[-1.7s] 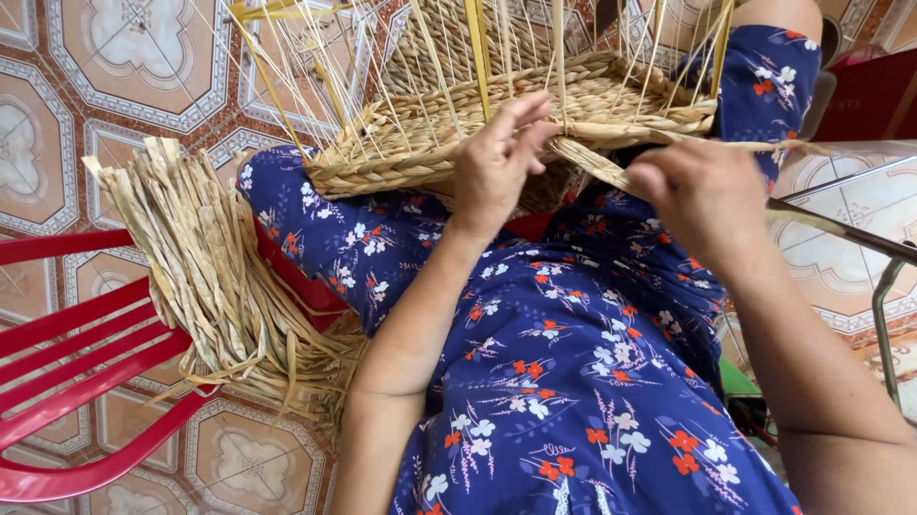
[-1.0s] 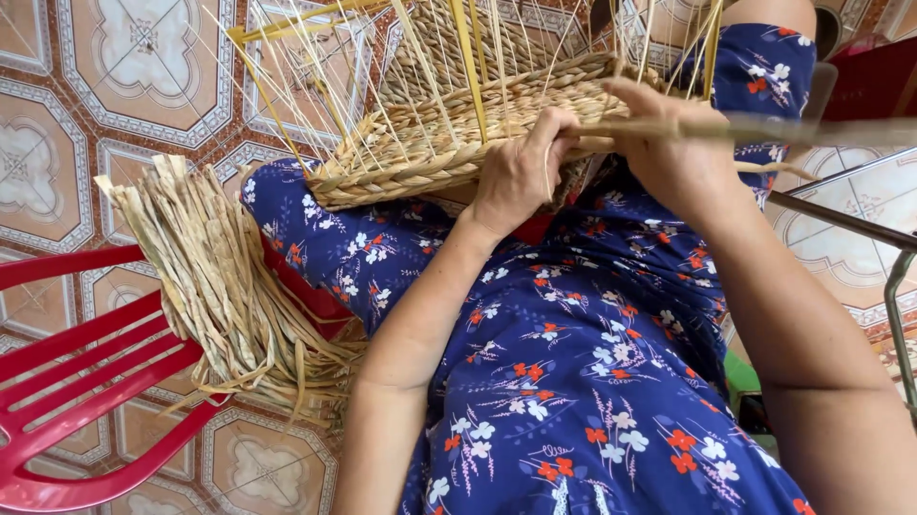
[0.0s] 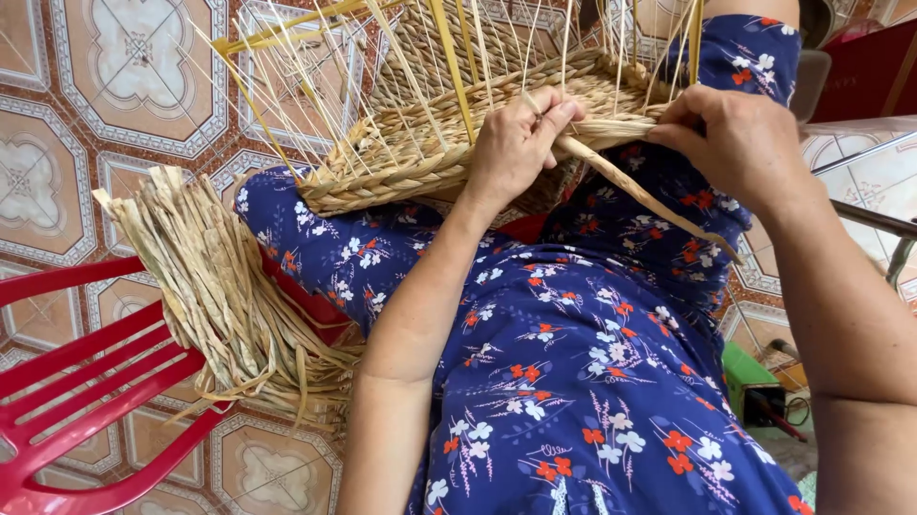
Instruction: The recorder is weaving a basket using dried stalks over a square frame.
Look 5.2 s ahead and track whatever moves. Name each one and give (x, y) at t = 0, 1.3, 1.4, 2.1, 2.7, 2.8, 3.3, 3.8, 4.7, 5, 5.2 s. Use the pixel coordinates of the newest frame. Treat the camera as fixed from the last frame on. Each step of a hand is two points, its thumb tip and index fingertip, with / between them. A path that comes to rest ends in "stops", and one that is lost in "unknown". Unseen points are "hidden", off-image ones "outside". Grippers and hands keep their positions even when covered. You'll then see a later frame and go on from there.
left hand: (573, 110)/(580, 113) (579, 103)/(582, 106) (588, 103)/(586, 104) (562, 114)/(557, 99) (618, 110)/(603, 105) (613, 109)/(603, 102) (621, 100)/(618, 101) (614, 89)/(605, 87) (626, 98)/(624, 94) (628, 85)/(627, 90) (642, 98)/(647, 85)
right hand: (655, 136)/(672, 122) (608, 142)/(613, 130) (627, 133)/(632, 102) (685, 132)/(705, 108) (665, 119)/(656, 107) (661, 105)/(653, 87) (660, 112)/(665, 78) (694, 120)/(721, 113) (657, 91)/(661, 69) (655, 104)/(662, 96) (694, 95)/(715, 72)

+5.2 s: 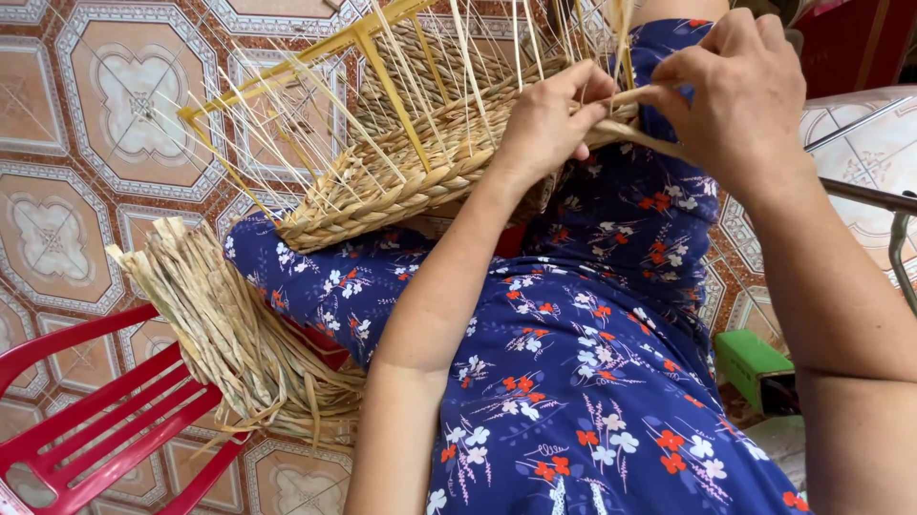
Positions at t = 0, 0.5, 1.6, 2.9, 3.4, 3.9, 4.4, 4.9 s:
woven basket on yellow square frame: (441, 137) (439, 136) (447, 142) (445, 144) (399, 151) (469, 159) (442, 190) (412, 209)
left hand: (606, 105)/(610, 91) (584, 112)/(581, 64) (615, 101)/(613, 105) (631, 83)/(612, 80) (577, 38)/(570, 34) (372, 228)/(349, 240) (363, 288)/(335, 269) (354, 270)/(348, 268)
right hand: (653, 98)/(670, 75) (661, 116)/(686, 107) (621, 65)/(599, 22) (636, 71)/(633, 63) (738, 92)/(743, 63) (689, 2)/outside (617, 150)/(610, 120) (500, 228)/(481, 220)

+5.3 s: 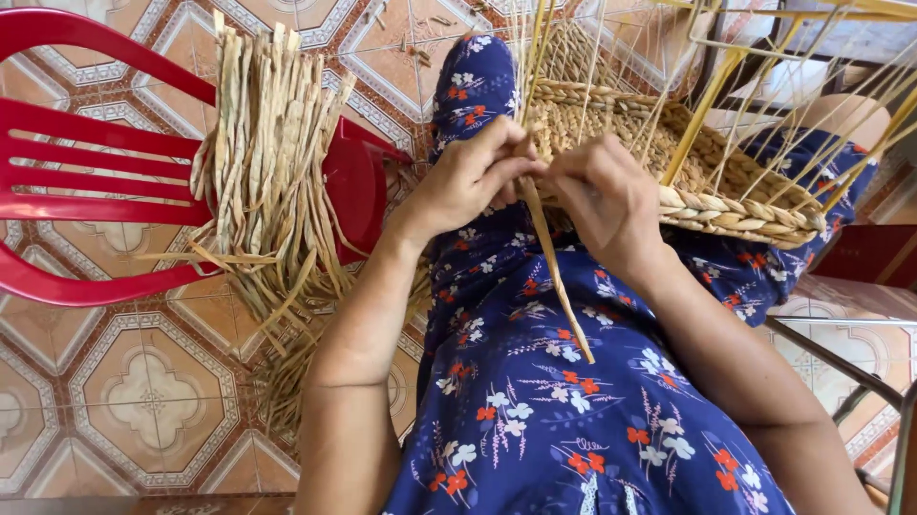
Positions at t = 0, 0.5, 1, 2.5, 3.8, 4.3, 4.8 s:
woven basket on yellow square frame: (652, 150) (645, 147) (642, 151) (633, 157) (638, 124) stops
long wide dried stalk: hidden hidden hidden (126, 97) hidden hidden outside
left hand: (534, 163)/(527, 153) (563, 155)/(568, 147) (315, 137)/(316, 129) (86, 67)/(84, 45) (381, 189)/(350, 159) (419, 188)/(384, 172) (396, 145)/(390, 127)
right hand: (549, 185)/(553, 169) (581, 187)/(594, 182) (702, 213)/(697, 207) (605, 193)/(598, 190) unknown

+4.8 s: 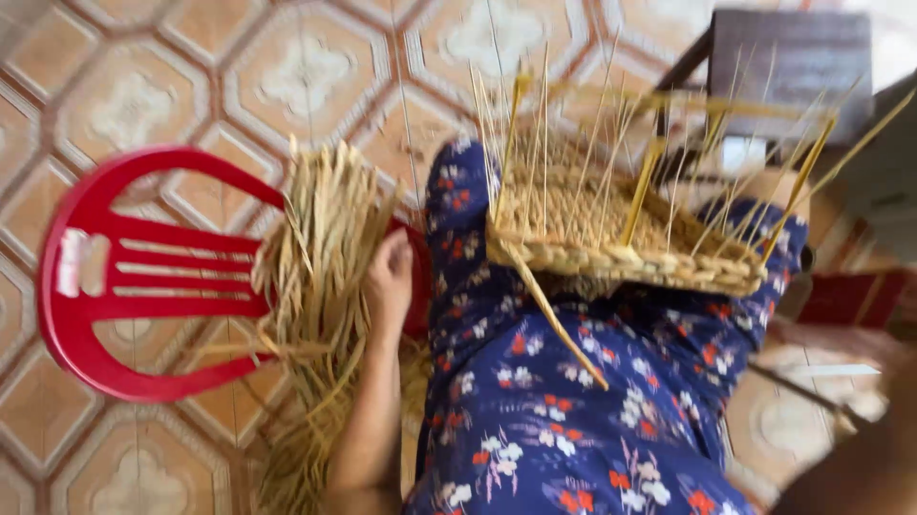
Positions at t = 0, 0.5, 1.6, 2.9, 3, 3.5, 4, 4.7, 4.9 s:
woven basket on yellow square frame: (616, 215) (606, 232) (619, 243) (623, 240) stops
long wide dried stalk: (860, 146) (699, 312) (691, 321) (674, 330) (681, 341) (689, 230) (715, 229) (629, 285) (704, 311)
left hand: (410, 251)/(405, 237) (524, 259)/(518, 238) (540, 256)/(537, 241) (534, 255)/(533, 215) (542, 257)/(542, 206) (567, 261)/(555, 253) (565, 257)/(567, 251) (551, 245)/(550, 218) (570, 257)/(566, 233)
right hand: (891, 295)/(897, 293) (581, 279)/(580, 263) (569, 328)/(550, 313) (574, 312)/(594, 263) (567, 314)/(576, 268) (601, 286)/(597, 269) (638, 282)/(622, 287) (634, 310)/(631, 287) (610, 336)/(593, 316)

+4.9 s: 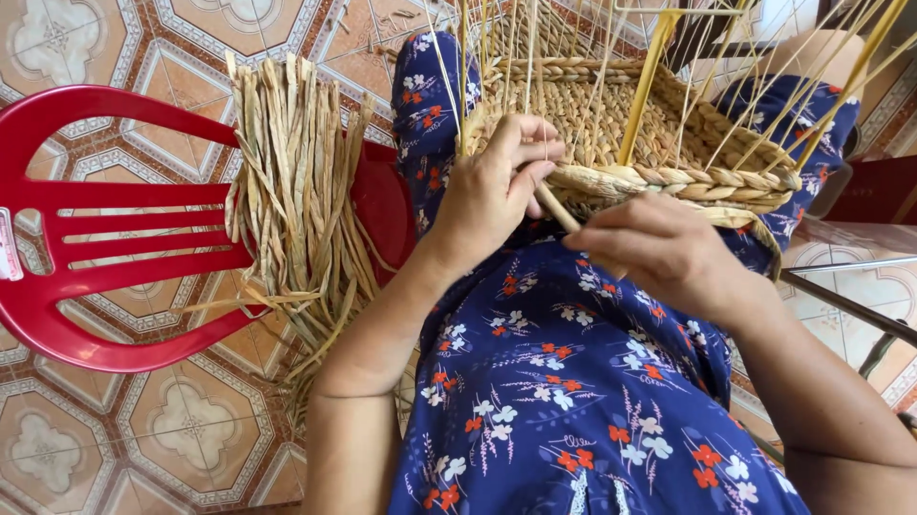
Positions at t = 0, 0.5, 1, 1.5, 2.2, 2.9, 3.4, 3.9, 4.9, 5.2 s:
woven basket on yellow square frame: (616, 129) (618, 126) (613, 125) (592, 130) (598, 143) (587, 145) (607, 131) (616, 124) (624, 127) (628, 127)
long wide dried stalk: (716, 216) (739, 238) (644, 225) (646, 228) (646, 228) (646, 228) (665, 232) (671, 231) (596, 210) (605, 205)
long thin dried stalk: hidden hidden hidden hidden hidden hidden (746, 239) (501, 243) (629, 177) (624, 184)
left hand: (551, 163)/(545, 132) (560, 173)/(557, 167) (590, 167)/(595, 162) (398, 123)/(400, 100) (330, 187)/(327, 189) (304, 145)/(302, 131) (562, 199)/(560, 170) (566, 177)/(560, 165) (574, 158)/(563, 151) (584, 171)/(584, 158)
right hand: (601, 255)/(579, 236) (586, 171)/(587, 150) (639, 175)/(661, 166) (709, 181)/(712, 171) (719, 194)/(722, 197) (726, 212)/(726, 176) (915, 245)/(880, 228) (801, 224)/(790, 219) (604, 208)/(627, 189) (622, 227)/(626, 211)

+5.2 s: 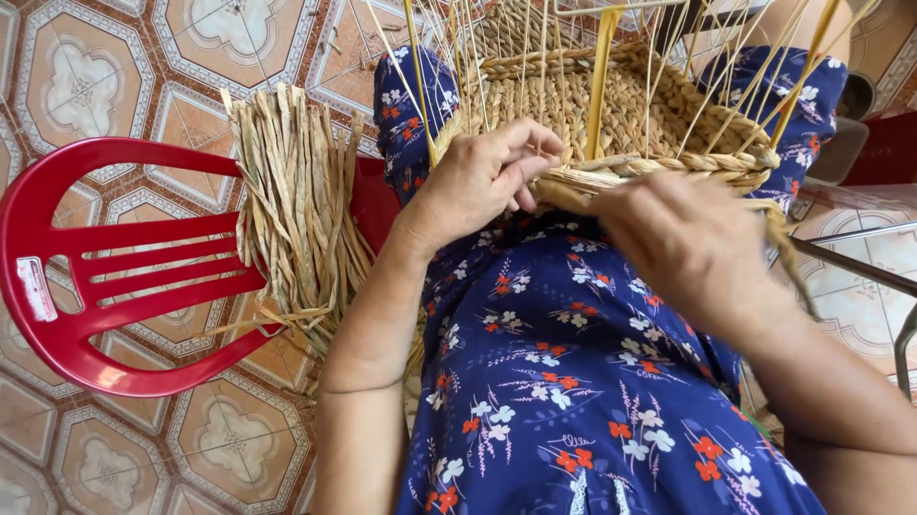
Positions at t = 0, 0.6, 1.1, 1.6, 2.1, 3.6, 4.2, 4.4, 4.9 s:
long wide dried stalk: (587, 200) (709, 99) (673, 154) (661, 174) (804, 158) (648, 182) (675, 205) stops
long thin dried stalk: (595, 182) (607, 210) (638, 243) (625, 231) (613, 174) (667, 80) (661, 152) (693, 132) (757, 127)
left hand: (556, 171)/(556, 158) (547, 172)/(540, 162) (559, 163)/(569, 155) (527, 158)/(532, 133) (601, 187)/(593, 172) (572, 209)/(561, 178) (574, 205)/(575, 157) (513, 183)/(516, 164) (400, 195)/(392, 169)
right hand: (601, 224)/(603, 207) (569, 148)/(570, 117) (661, 160)/(669, 117) (653, 203)/(682, 175) (634, 170)/(640, 162) (655, 144)/(641, 105) (736, 201)/(718, 184) (822, 172)/(800, 174) (865, 178)/(851, 186)

